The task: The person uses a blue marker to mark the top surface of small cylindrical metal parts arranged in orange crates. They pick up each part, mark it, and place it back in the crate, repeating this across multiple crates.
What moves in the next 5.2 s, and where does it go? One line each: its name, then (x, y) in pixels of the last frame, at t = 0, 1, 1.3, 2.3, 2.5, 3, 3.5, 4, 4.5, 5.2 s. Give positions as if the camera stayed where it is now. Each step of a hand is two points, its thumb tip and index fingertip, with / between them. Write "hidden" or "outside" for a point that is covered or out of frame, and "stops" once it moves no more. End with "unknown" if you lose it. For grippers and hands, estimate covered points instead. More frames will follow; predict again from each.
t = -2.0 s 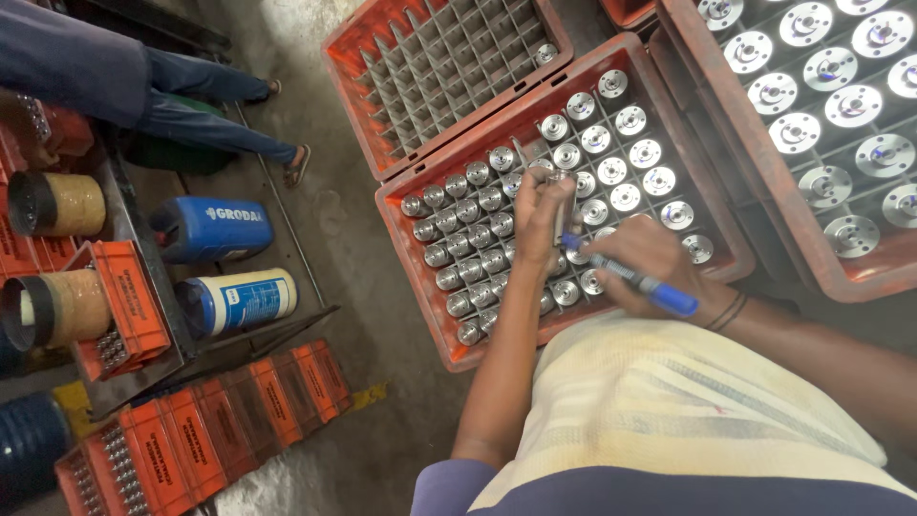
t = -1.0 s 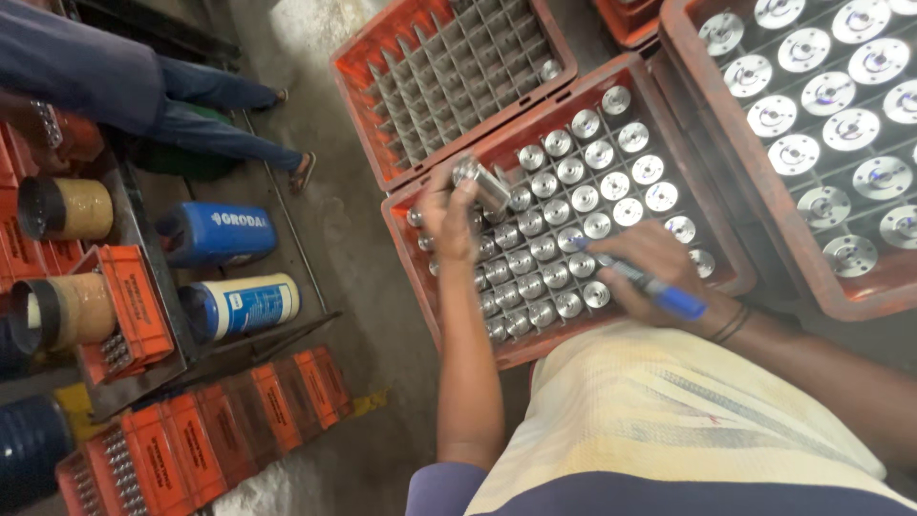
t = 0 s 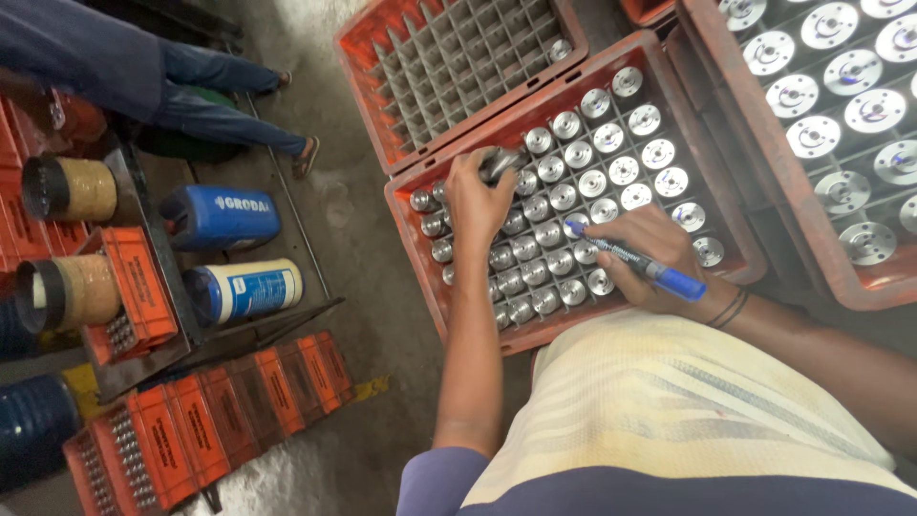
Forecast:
blue marker: (638, 261) (612, 291) (626, 279) (624, 287) (628, 285) (651, 260) (623, 292) (639, 278) (649, 265) (613, 301)
cylindrical metal part: (527, 192) (543, 225) (525, 196) stops
cylindrical metal part: (550, 169) (550, 169) (550, 169) (559, 208) (560, 214) (542, 170) (547, 174) (553, 178) stops
cylindrical metal part: (562, 196) (562, 196) (562, 196) (562, 196) (562, 196) (562, 196) (535, 204) (557, 215) (565, 206) (565, 206)
cylindrical metal part: (534, 208) (534, 208) (534, 208) (534, 208) (534, 208) (534, 208) (534, 208) (534, 208) (534, 208) (546, 225)
left hand: (508, 170)/(491, 153) (543, 201)/(548, 188) (537, 195)/(532, 188) (541, 186)/(566, 174) (562, 192)/(565, 177) (554, 193)/(533, 178) (513, 181)/(541, 175) (557, 193)/(558, 188) (560, 227)/(526, 209) (529, 198)/(558, 193)
right hand: (602, 254)/(594, 234) (585, 286)/(574, 265) (591, 274)/(583, 254) (594, 279)/(584, 261) (595, 278)/(588, 261) (615, 251)/(610, 229) (598, 282)/(586, 261) (604, 270)/(594, 251) (614, 256)/(609, 237) (583, 295)/(573, 278)

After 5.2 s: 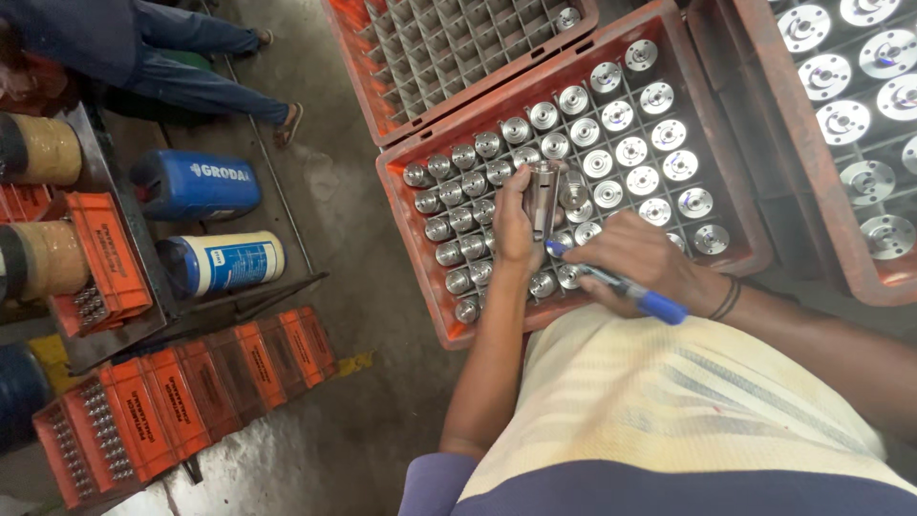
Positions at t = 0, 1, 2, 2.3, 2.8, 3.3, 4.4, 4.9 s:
blue marker: (616, 282) (662, 237) (671, 233) (641, 250) (624, 269) (617, 280) (616, 268) (612, 271)
cylindrical metal part: hidden hidden (515, 197) (528, 185) (521, 209) (540, 213) (518, 200) (518, 200)
cylindrical metal part: (499, 172) (499, 172) (499, 172) (499, 172) (499, 172) (499, 172) (484, 179) (540, 207)
left hand: (525, 169)/(556, 165) (577, 209)/(551, 172) (522, 210)/(497, 195) (544, 192)/(511, 162) (494, 177)/(533, 175) (540, 191)/(537, 179) (468, 175)/(483, 152) (540, 184)/(535, 174)
right hand: (583, 275)/(574, 257) (622, 228)/(615, 206) (630, 221)/(623, 203) (602, 243)/(594, 224) (589, 263)/(580, 246) (583, 275)/(572, 257) (581, 261)/(574, 244) (583, 267)/(570, 250)

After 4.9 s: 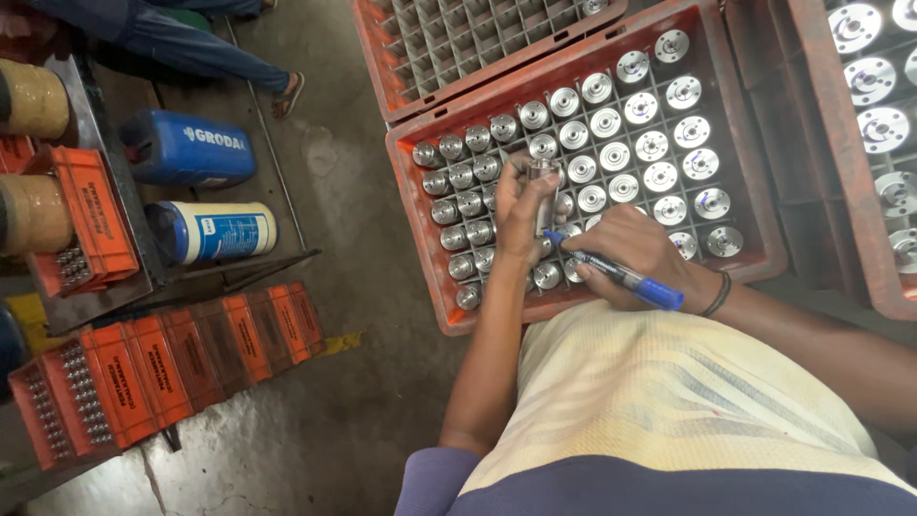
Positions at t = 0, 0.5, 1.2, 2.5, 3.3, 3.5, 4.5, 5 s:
blue marker: (613, 269) (632, 245) (637, 244) (627, 262) (648, 237) (608, 270) (621, 251) (620, 249)
cylindrical metal part: (543, 199) (507, 148) (515, 161) stops
cylindrical metal part: (503, 128) (503, 128) (502, 123) (540, 200) (506, 131) stops
cylindrical metal part: (477, 138) (477, 138) (477, 138) (477, 138) (458, 143) (455, 157) (463, 149) (477, 141)
left hand: (545, 176)/(540, 165) (512, 166)/(493, 137) (514, 139)/(492, 132) (541, 178)/(544, 162) (465, 140)/(446, 121) (413, 148)/(455, 126) (474, 158)/(454, 138) (504, 183)/(478, 158)
right hand: (584, 263)/(572, 244) (596, 237)/(589, 215) (600, 238)/(595, 219) (589, 256)/(581, 234) (603, 232)/(596, 211) (576, 261)/(569, 242) (585, 244)/(578, 224) (584, 244)/(577, 224)

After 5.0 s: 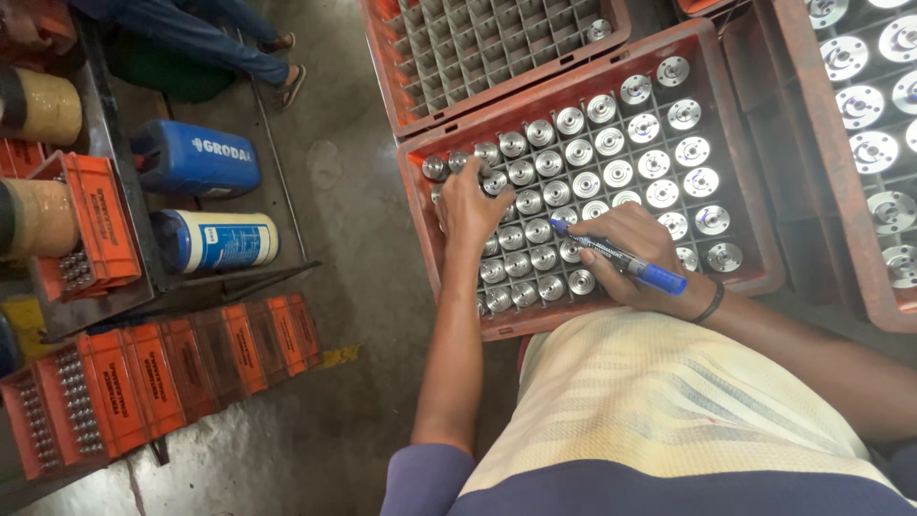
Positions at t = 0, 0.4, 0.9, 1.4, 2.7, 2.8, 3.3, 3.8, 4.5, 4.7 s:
blue marker: (618, 257) (599, 278) (598, 283) (616, 261) (602, 269) (590, 286) (606, 264) (609, 259) (576, 295) (581, 283)
cylindrical metal part: (493, 181) (480, 190) (530, 217) (482, 177) stops
cylindrical metal part: (502, 208) (502, 208) (502, 208) (502, 208) (520, 222) (521, 227) (485, 218) (494, 208) stops
cylindrical metal part: (472, 215) (472, 215) (472, 215) (472, 215) (472, 215) (472, 215) (469, 216) (466, 217) (505, 228) (506, 236)
left hand: (506, 193)/(481, 169) (437, 174)/(466, 162) (530, 196)/(528, 186) (491, 194)/(472, 171) (504, 197)/(520, 188) (517, 201)/(517, 191) (504, 238)/(475, 201) (483, 227)/(457, 215) (478, 204)/(498, 201) (505, 210)/(500, 203)
right hand: (584, 252)/(577, 233) (571, 269)/(562, 254) (572, 280)/(560, 260) (583, 255)/(574, 235) (565, 265)/(554, 245) (560, 284)/(550, 267) (575, 259)/(564, 239) (575, 256)/(567, 237) (548, 289)/(533, 270) (553, 283)/(542, 265)

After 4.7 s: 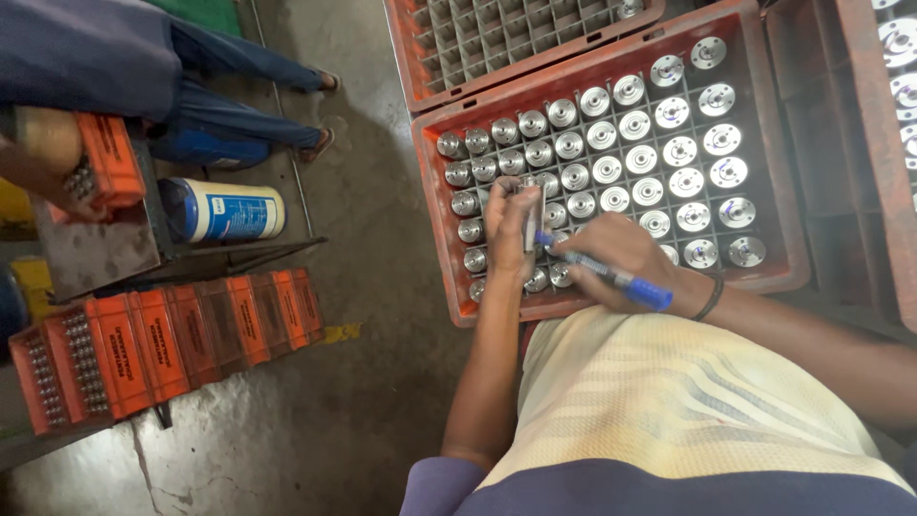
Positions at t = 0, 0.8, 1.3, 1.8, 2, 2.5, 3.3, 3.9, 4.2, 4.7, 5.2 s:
blue marker: (603, 269) (622, 251) (640, 238) (601, 268) (608, 260) (617, 249) (589, 278) (598, 266) (609, 247) (604, 262) (597, 268)
cylindrical metal part: (527, 218) (483, 205) (489, 197) stops
cylindrical metal part: (464, 202) (464, 202) (434, 207) (525, 218) (525, 219) (460, 204) stops
cylindrical metal part: (457, 173) (457, 173) (457, 173) (457, 173) (457, 173) (457, 173) (492, 197) (519, 208) (451, 179) stops
cylindrical metal part: (484, 168) (484, 168) (484, 168) (484, 168) (484, 168) (484, 168) (484, 168) (484, 168) (484, 168) (463, 178) (525, 206)
left hand: (527, 191)/(523, 184) (491, 214)/(467, 206) (451, 204)/(425, 184) (498, 188)/(532, 186) (511, 187)/(526, 184) (471, 214)/(447, 199) (458, 170)/(499, 163) (504, 187)/(517, 173) (461, 189)/(441, 170) (438, 180)/(454, 150) (521, 179)/(523, 169)
right hand: (575, 269)/(565, 250) (590, 247)/(580, 226) (603, 231)/(594, 211) (570, 263)/(557, 244) (573, 259)/(563, 239) (585, 245)/(575, 225) (565, 275)/(549, 255) (566, 266)/(556, 247) (579, 245)/(570, 225) (575, 255)/(563, 235) (570, 266)/(560, 248)

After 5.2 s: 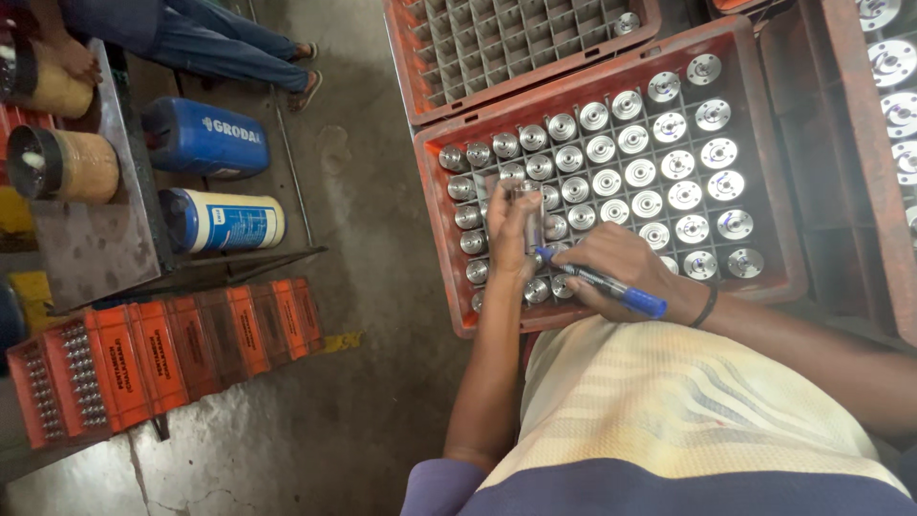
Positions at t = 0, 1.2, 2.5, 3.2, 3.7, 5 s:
blue marker: (602, 281) (600, 257) (633, 248) (602, 276) (621, 264) (745, 350)
cylindrical metal part: (529, 219) (486, 182) (486, 182) (486, 182) (486, 182) hidden
cylindrical metal part: (479, 153) (523, 202) (480, 154) stops
cylindrical metal part: (451, 158) (451, 158) (428, 160) (528, 214) (452, 159) (498, 173)
left hand: (525, 193)/(527, 183) (504, 175)/(530, 169) (447, 165)/(424, 144) (528, 191)/(525, 180) (460, 173)/(442, 154) (673, 188)/(694, 198)
right hand: (575, 279)/(565, 261) (567, 256)/(559, 235) (596, 244)/(589, 222) (569, 274)/(561, 255) (590, 258)/(583, 237) (712, 326)/(721, 306)

